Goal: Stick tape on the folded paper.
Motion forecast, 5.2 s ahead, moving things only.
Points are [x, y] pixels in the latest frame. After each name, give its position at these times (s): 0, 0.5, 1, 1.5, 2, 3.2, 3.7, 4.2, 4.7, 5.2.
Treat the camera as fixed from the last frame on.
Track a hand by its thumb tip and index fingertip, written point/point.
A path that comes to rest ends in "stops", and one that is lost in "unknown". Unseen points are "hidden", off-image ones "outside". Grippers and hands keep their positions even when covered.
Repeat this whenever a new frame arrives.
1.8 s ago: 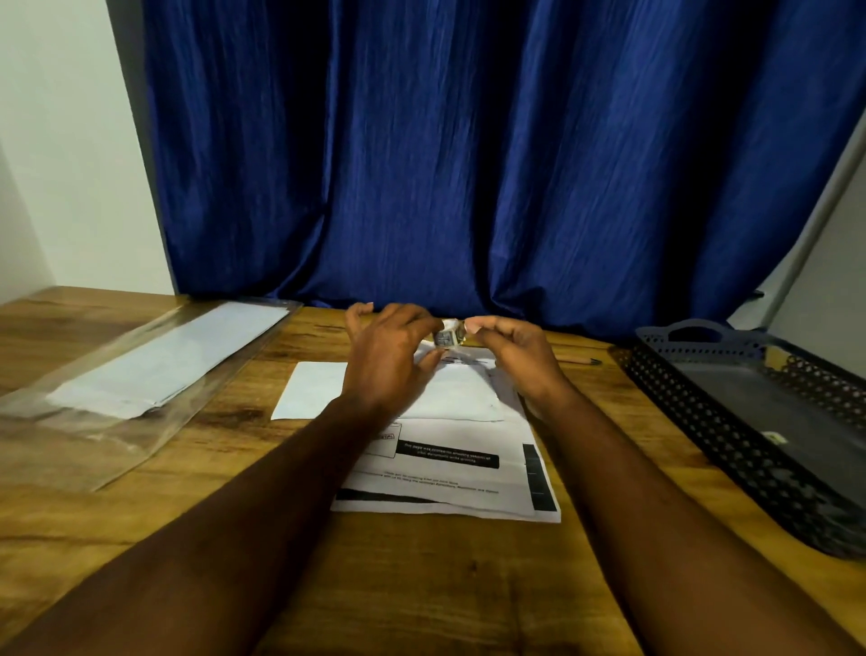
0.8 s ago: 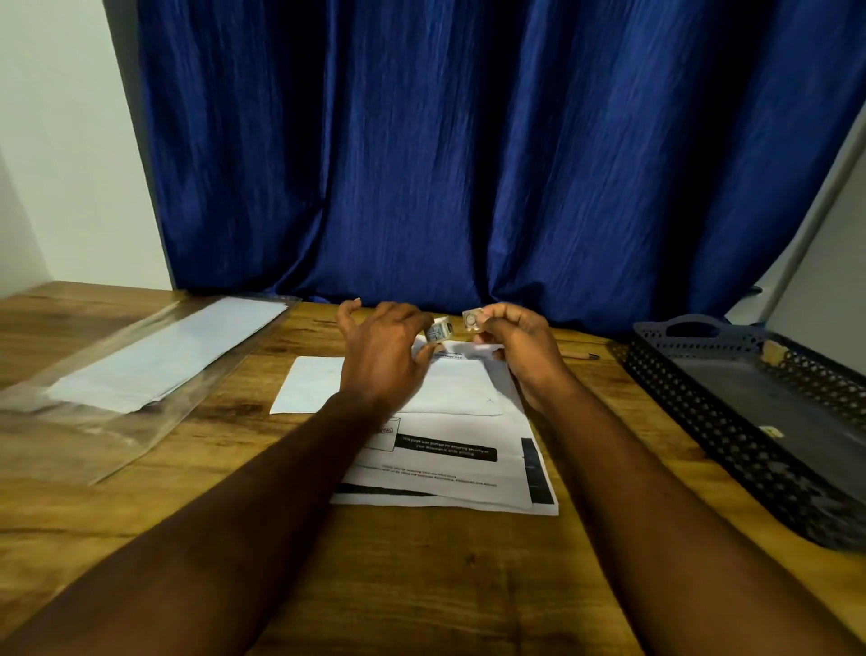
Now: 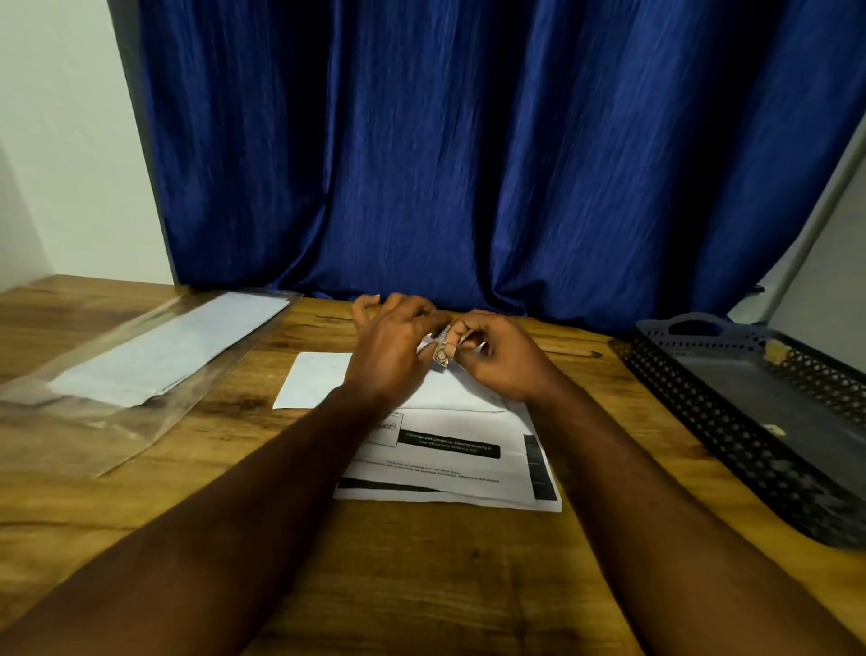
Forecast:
small roll of stamp stickers: [441, 338] [504, 295] [520, 319] hidden hidden hidden hidden hidden hidden hidden
small stamp sticker: [442, 356] [497, 316] [504, 331] [481, 351] [474, 353] stops
left hand: [442, 345]/[447, 316] [466, 352]/[452, 336] [481, 379]/[464, 348] [466, 361]/[461, 327] [447, 339]/[456, 349] [450, 338]/[458, 348] [470, 351]/[460, 343] [469, 353]/[458, 339] [468, 354]/[455, 342] [478, 356]/[463, 331]
right hand: [451, 353]/[446, 349] [509, 315]/[505, 312] [509, 326]/[514, 328] [493, 344]/[488, 343] [481, 350]/[478, 346] [471, 357]/[468, 354] [478, 356]/[475, 356] [470, 355]/[477, 321] [469, 345]/[479, 358] [459, 346]/[465, 356]

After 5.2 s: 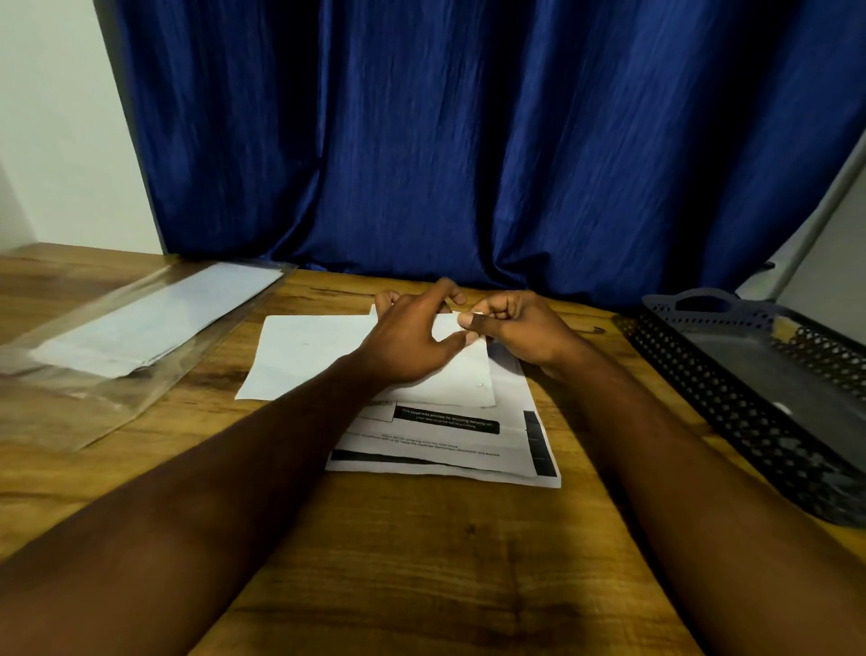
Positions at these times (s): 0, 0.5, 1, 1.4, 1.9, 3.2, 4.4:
small stamp sticker: [468, 329] [468, 330] [464, 327] [470, 331] [509, 285] [523, 343] outside
white envelope: [368, 358] [366, 360] [362, 360] [369, 361] [417, 293] [453, 278] [805, 391]
left hand: [478, 330]/[462, 303] [473, 343]/[453, 285] [467, 339]/[445, 280] [465, 344]/[449, 279] [437, 285]/[408, 300] [435, 296]/[437, 292] [705, 327]/[685, 360]
right hand: [458, 320]/[464, 330] [458, 323]/[458, 333] [464, 303]/[466, 330] [468, 327]/[461, 330] [510, 283]/[502, 286] [500, 262]/[497, 296] [835, 376]/[833, 373]

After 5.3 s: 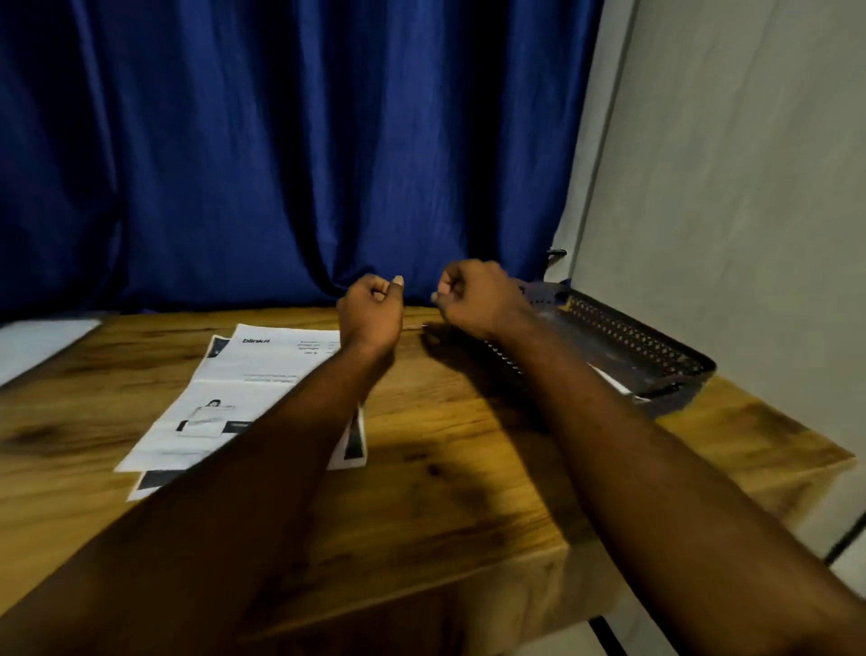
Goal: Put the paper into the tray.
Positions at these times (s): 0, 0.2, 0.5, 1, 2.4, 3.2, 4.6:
white printed paper sheet: [244, 390] [244, 390] [253, 391] [252, 397] [245, 402] [260, 400] [242, 384]
left hand: [397, 276]/[391, 302] [322, 298]/[310, 322] [259, 348]/[239, 352] [245, 351]/[209, 315] [252, 358]/[236, 375] [258, 367]/[236, 350] [236, 373]/[244, 367]
right hand: [440, 301]/[447, 304] [366, 334]/[369, 333] [285, 364]/[298, 352] [284, 365]/[288, 351] [287, 356]/[304, 364] [304, 353]/[328, 331] [303, 364]/[294, 357]

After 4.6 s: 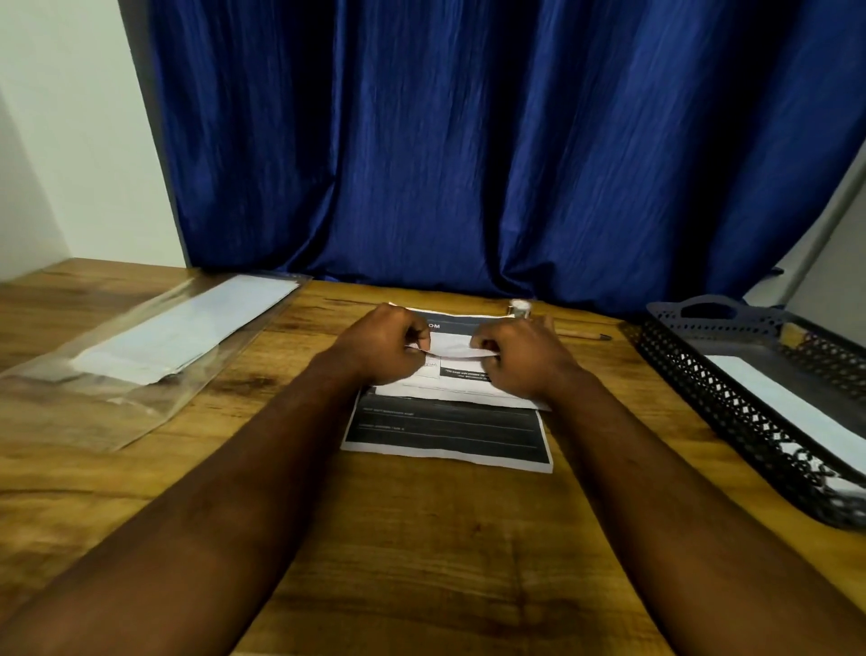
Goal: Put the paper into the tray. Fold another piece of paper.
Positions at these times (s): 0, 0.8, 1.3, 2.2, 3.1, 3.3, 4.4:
white printed paper sheet: [455, 375] [447, 368] [459, 367] [457, 365] [454, 363] [458, 364] [442, 353]
left hand: [421, 355]/[429, 350] [424, 337]/[428, 339] [452, 357]/[429, 318] [429, 351]/[434, 350] [430, 345]/[425, 322] [429, 344]/[424, 321] [292, 340]/[223, 337]
right hand: [483, 357]/[473, 348] [462, 351]/[465, 328] [504, 346]/[511, 326] [500, 355]/[482, 348] [478, 345]/[486, 323] [492, 344]/[501, 325] [486, 346]/[486, 352]

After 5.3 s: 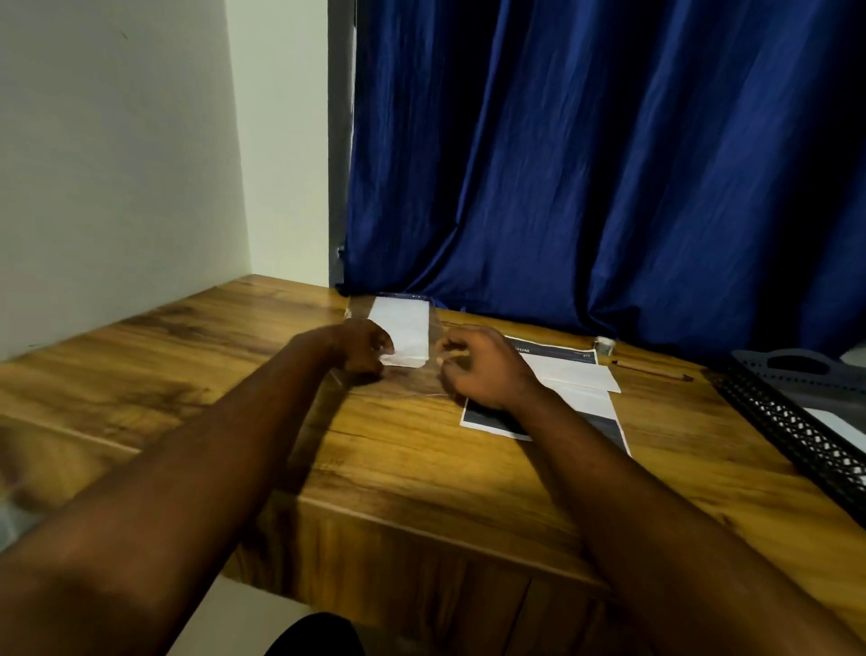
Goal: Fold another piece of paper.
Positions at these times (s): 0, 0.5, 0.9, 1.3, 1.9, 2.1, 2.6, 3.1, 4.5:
clear plastic bag of envelopes: [396, 338] [396, 335] [397, 336] [398, 336] [395, 333] [395, 333] [387, 334] [381, 334] [378, 334]
white envelope: hidden hidden hidden hidden hidden hidden [384, 347] [403, 326] [489, 343]
left hand: [388, 374]/[391, 348] [384, 324]/[383, 325] [386, 322]/[383, 321] [389, 324]/[386, 322] [386, 326]/[383, 323] [382, 324]/[382, 322] [363, 332]/[375, 325] [365, 341]/[369, 337] [448, 312]/[420, 319]
right hand: [444, 363]/[436, 352] [402, 363]/[396, 348] [399, 361]/[398, 348] [390, 361]/[398, 340] [413, 355]/[403, 325] [409, 359]/[394, 340] [404, 358]/[396, 344] [414, 298]/[411, 308] [560, 334]/[562, 331]

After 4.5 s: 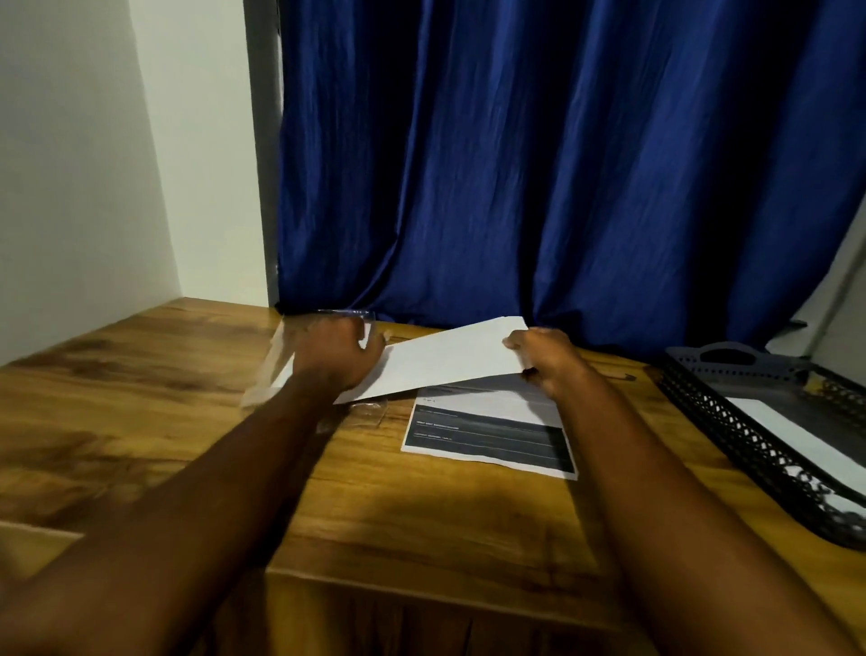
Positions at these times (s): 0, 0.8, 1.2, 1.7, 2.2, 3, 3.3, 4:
white printed paper sheet: [480, 385] [480, 385] [515, 363] [541, 351] [544, 362] [544, 373] [536, 367] [534, 368]
white envelope: [433, 358] [420, 371] [411, 375] [410, 373] [407, 375] [408, 376] [414, 376] [410, 370]
left hand: [387, 330]/[360, 338] [477, 393]/[466, 335] [468, 396]/[457, 337] [472, 395]/[456, 333] [471, 396]/[455, 336] [473, 400]/[463, 339] [483, 403]/[476, 341] [481, 396]/[468, 333]
right hand: [503, 345]/[505, 341] [523, 357]/[522, 344] [482, 384]/[489, 354] [530, 347]/[549, 342] [526, 353]/[535, 350] [524, 373]/[525, 366] [515, 349]/[514, 352] [535, 356]/[535, 340]

